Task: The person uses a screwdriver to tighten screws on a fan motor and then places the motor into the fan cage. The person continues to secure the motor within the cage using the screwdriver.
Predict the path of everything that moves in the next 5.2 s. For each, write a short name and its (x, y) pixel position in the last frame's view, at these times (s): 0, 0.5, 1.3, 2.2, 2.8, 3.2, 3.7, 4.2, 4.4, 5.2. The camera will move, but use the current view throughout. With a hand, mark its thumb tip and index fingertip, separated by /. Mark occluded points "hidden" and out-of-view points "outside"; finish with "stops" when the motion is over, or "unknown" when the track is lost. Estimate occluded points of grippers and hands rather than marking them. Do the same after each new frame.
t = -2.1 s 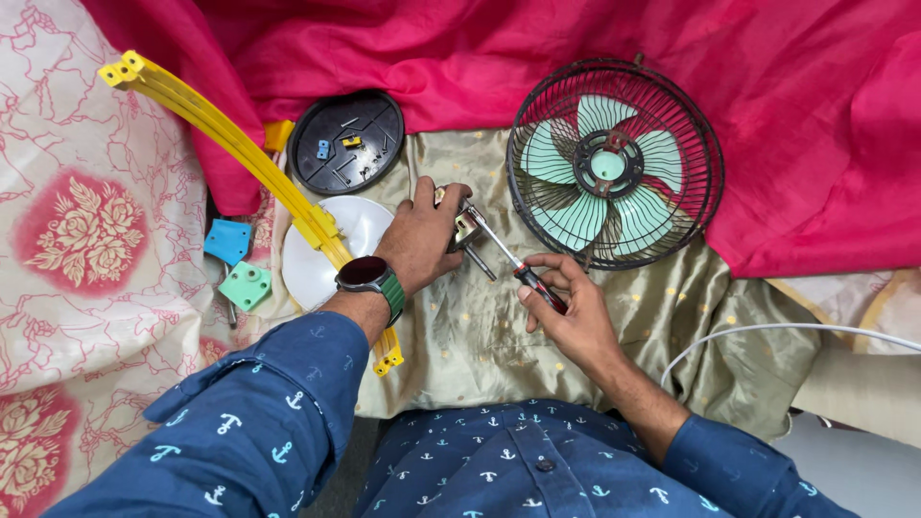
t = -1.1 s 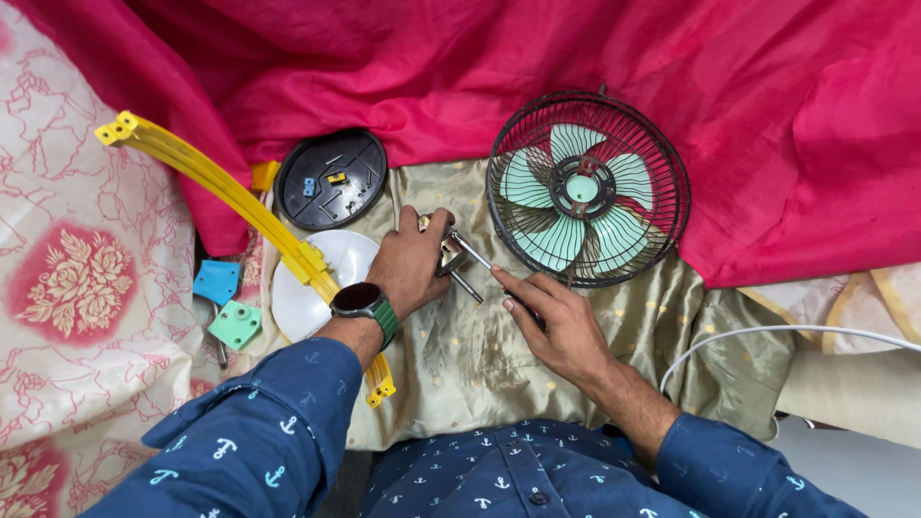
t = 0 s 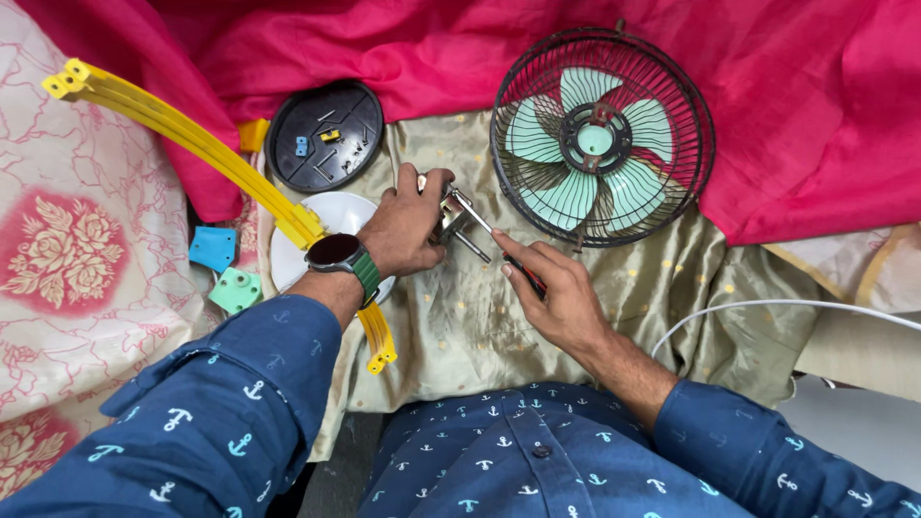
metal fan motor: (443, 211) (442, 211) (442, 212) (443, 209) (422, 177) (426, 203) (432, 218) stops
screwdriver with black and red handle: (505, 250) (505, 251) (505, 254) (506, 247) (546, 252) (533, 251) (510, 262) (501, 262) stops
left hand: (436, 255)/(446, 176) (429, 254)/(446, 174) (427, 255)/(447, 177) (450, 250)/(444, 173) (425, 218)/(396, 150) (436, 242)/(393, 181) (444, 255)/(438, 187) (442, 249)/(438, 184) (442, 250)/(438, 184) (442, 252)/(429, 160)
right hand: (506, 272)/(494, 230) (504, 273)/(496, 233) (507, 271)/(500, 237) (509, 270)/(502, 236) (548, 271)/(546, 239) (535, 269)/(530, 236) (511, 284)/(506, 248) (502, 284)/(497, 246) stops

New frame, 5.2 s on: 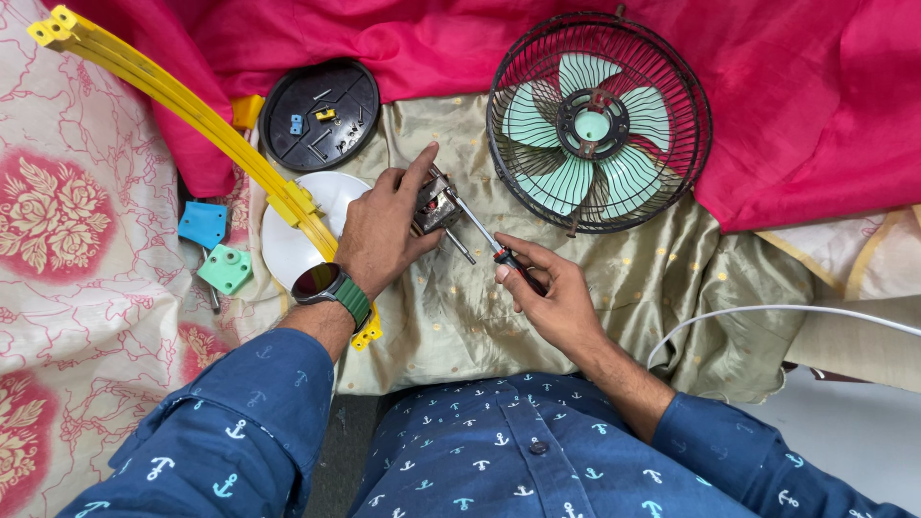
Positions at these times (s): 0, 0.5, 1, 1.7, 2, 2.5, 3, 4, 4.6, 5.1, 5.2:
metal fan motor: (433, 203) (434, 205) (436, 206) (436, 205) (427, 191) (436, 179) (421, 203) stops
screwdriver with black and red handle: (499, 250) (500, 251) (499, 249) (500, 251) (513, 240) (524, 243) (522, 244) (486, 255) (490, 251) (489, 241) (489, 240)
left hand: (439, 239)/(430, 144) (439, 241)/(442, 166) (441, 242)/(444, 169) (440, 242)/(446, 170) (433, 225)/(412, 159) (448, 224)/(399, 158) (413, 244)/(401, 161) (424, 246)/(427, 177) (427, 243)/(433, 174) (427, 244)/(423, 176) (426, 241)/(420, 173)
right hand: (499, 275)/(497, 237) (497, 272)/(506, 235) (498, 268)/(495, 234) (498, 268)/(492, 230) (521, 258)/(511, 242) (508, 256)/(512, 248) (512, 264)/(511, 250) (490, 281)/(480, 243) (495, 267)/(489, 232) (494, 264)/(488, 230) (493, 259)/(494, 223)

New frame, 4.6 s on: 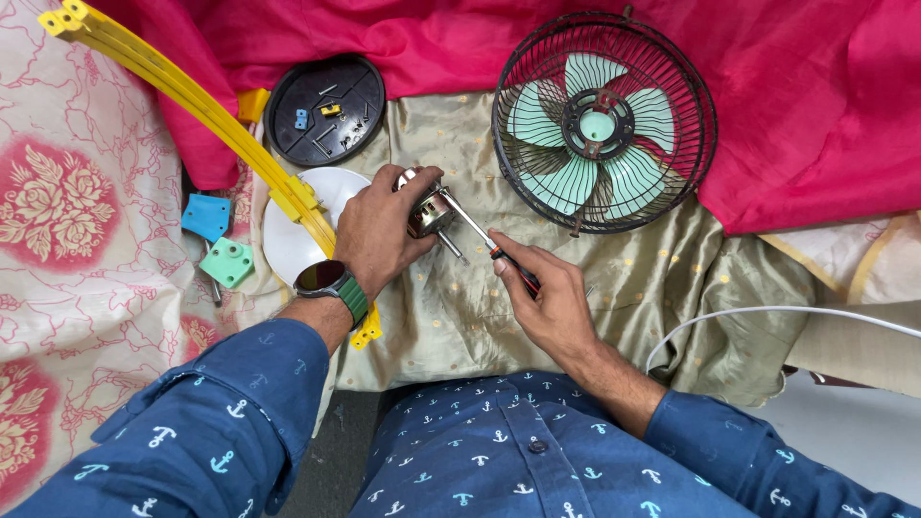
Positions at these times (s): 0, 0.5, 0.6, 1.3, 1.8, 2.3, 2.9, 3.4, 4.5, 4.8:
metal fan motor: (426, 204) (426, 203) (423, 204) (426, 169) (425, 193) (430, 189) (423, 182) (435, 173) (438, 164) (442, 166)
screwdriver with black and red handle: (494, 249) (493, 239) (493, 238) (526, 237) (521, 243) (520, 242) (532, 240) (549, 209) (523, 201) (521, 201)
left hand: (431, 240)/(437, 171) (430, 241)/(427, 173) (429, 238)/(424, 169) (434, 205)/(398, 140) (443, 245)/(428, 155) (447, 184)/(422, 172) (432, 168)/(410, 181) (435, 157)/(424, 167) (467, 193)/(416, 130) (471, 199)/(425, 134)
right hand: (498, 265)/(493, 230) (498, 261)/(492, 228) (496, 257)/(498, 221) (529, 254)/(528, 230) (523, 261)/(525, 238) (522, 262)/(524, 240) (533, 254)/(534, 238) (520, 216)/(513, 220) (488, 215)/(484, 226) (483, 227)/(485, 226)

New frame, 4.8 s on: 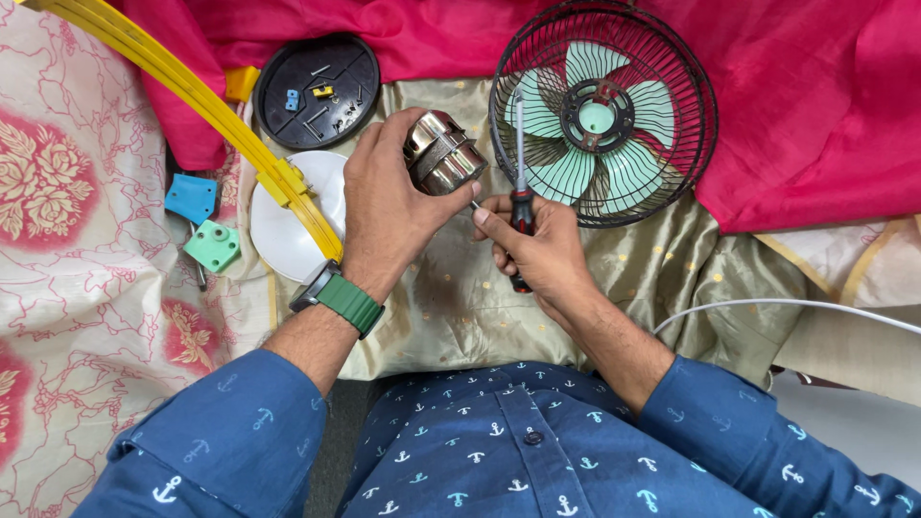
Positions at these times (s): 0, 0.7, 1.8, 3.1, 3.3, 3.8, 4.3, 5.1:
metal fan motor: (442, 152) (442, 168) (438, 148) (447, 158) (452, 155) (470, 153) (490, 194) (502, 187)
screwdriver with black and red handle: (521, 191) (523, 199) (563, 218) (679, 232) (673, 229) (689, 214) (681, 223) (688, 226)
black wire fan guard with mounting ring: (597, 115) (597, 115) (597, 115) (597, 115) (611, 110) (615, 118) (591, 111) (581, 102)
left hand: (471, 188)/(427, 118) (472, 196)/(416, 136) (424, 126)/(418, 161) (438, 144)/(397, 128) (437, 148)/(415, 131) (481, 193)/(448, 124) (522, 226)/(454, 175) (443, 90)/(457, 126)
right hand: (481, 217)/(483, 216) (486, 207)/(484, 230) (533, 221)/(520, 238) (641, 202)/(645, 236) (639, 202)/(646, 227) (649, 214)/(643, 218) (634, 220)/(627, 225) (639, 221)/(629, 219)

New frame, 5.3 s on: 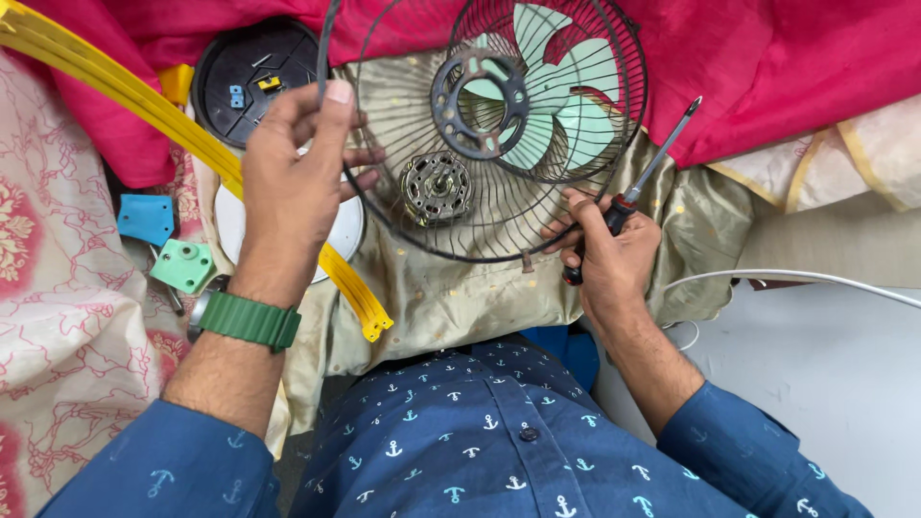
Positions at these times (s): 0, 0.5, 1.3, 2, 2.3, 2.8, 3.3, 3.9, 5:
screwdriver with black and red handle: (629, 196) (593, 223) (604, 206) (603, 207) (599, 206) (602, 202) (600, 203) (580, 217) (618, 154)
black wire fan guard with mounting ring: (479, 104) (439, 158) (434, 189) (433, 190) (430, 192) (433, 189) (431, 186) (435, 170) (439, 192)
left hand: (339, 89)/(345, 95) (305, 157)/(318, 145) (313, 172)/(322, 160) (316, 168)/(322, 157) (311, 174)/(320, 164) (314, 178)/(322, 166) (311, 166)/(318, 155) (338, 218)/(337, 207) (310, 177)/(314, 168)
right hand: (576, 198)/(565, 198) (550, 226)/(540, 239) (561, 204)/(562, 207) (564, 205)/(562, 213) (559, 204)/(560, 213) (560, 199)/(561, 207) (560, 201)/(560, 213) (539, 215)/(543, 206) (579, 149)/(566, 143)

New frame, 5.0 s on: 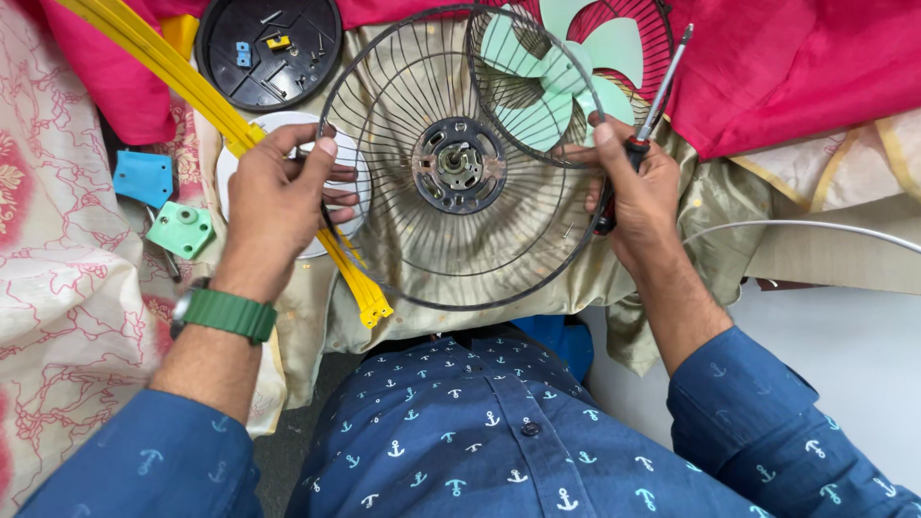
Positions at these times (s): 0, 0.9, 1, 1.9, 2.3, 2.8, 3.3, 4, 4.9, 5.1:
screwdriver with black and red handle: (642, 137) (613, 196) (618, 192) (613, 165) (610, 163) (608, 178) (606, 146) stops
black wire fan guard with mounting ring: (459, 165) (446, 150) (448, 150) (458, 164) (458, 164) (459, 167) (455, 160) stops
left hand: (331, 143)/(333, 135) (346, 113)/(324, 92) (346, 141)/(316, 94) (364, 214)/(350, 229) (364, 217)/(348, 230) (357, 208)/(343, 218) (362, 217)/(349, 232) (354, 204)/(341, 222) stops
right hand: (604, 128)/(589, 123) (571, 199)/(570, 199) (568, 198)/(577, 183) (577, 170)/(588, 160) (577, 167)/(581, 165) (573, 183)/(579, 183) (571, 153)/(580, 147) stops

